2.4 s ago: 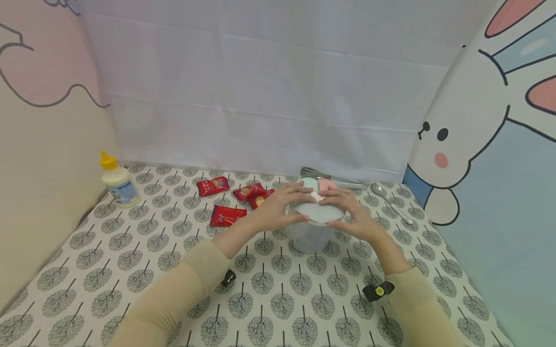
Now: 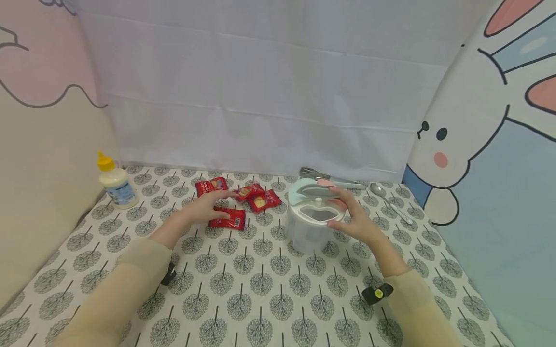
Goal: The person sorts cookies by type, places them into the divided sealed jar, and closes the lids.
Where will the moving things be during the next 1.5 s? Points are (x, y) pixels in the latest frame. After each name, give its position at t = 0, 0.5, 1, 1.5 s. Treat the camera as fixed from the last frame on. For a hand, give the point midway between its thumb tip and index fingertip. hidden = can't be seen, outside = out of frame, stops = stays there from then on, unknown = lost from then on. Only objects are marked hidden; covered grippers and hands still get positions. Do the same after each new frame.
red cookie packet with barcode: (228, 219) (228, 220) (231, 215) (249, 197)
left hand: (232, 206) (234, 219) (239, 212) (252, 189)

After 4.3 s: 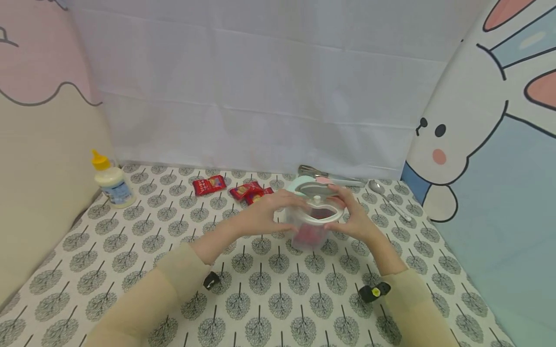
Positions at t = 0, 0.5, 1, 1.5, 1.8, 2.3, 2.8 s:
red cookie packet: (209, 185) (209, 185) (209, 185) (213, 184) (212, 189) (211, 186) (221, 168)
left hand: (300, 218) (249, 175) (217, 173) (212, 181) (214, 184) (217, 185) (228, 165)

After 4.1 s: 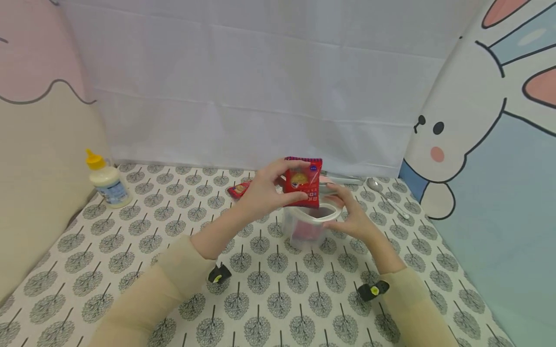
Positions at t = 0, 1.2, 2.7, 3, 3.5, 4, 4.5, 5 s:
red cookie packet: (302, 182) (318, 200) hidden hidden hidden hidden hidden hidden
left hand: (306, 180) (315, 205) (254, 182) (246, 178) (244, 182) (246, 193) (240, 188) (245, 181)

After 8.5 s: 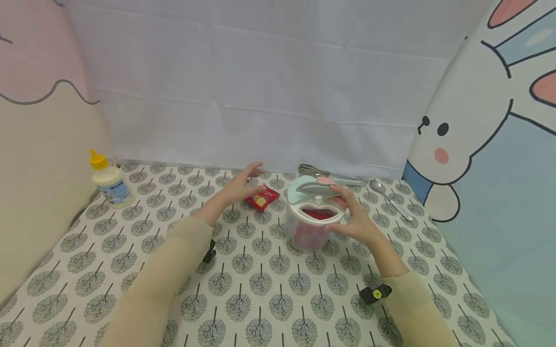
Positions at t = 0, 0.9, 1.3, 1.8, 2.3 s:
red cookie packet: (262, 199) (262, 199) (258, 201) (253, 194) (264, 179)
left hand: (262, 175) (264, 194) (263, 196) (259, 190) (270, 175)

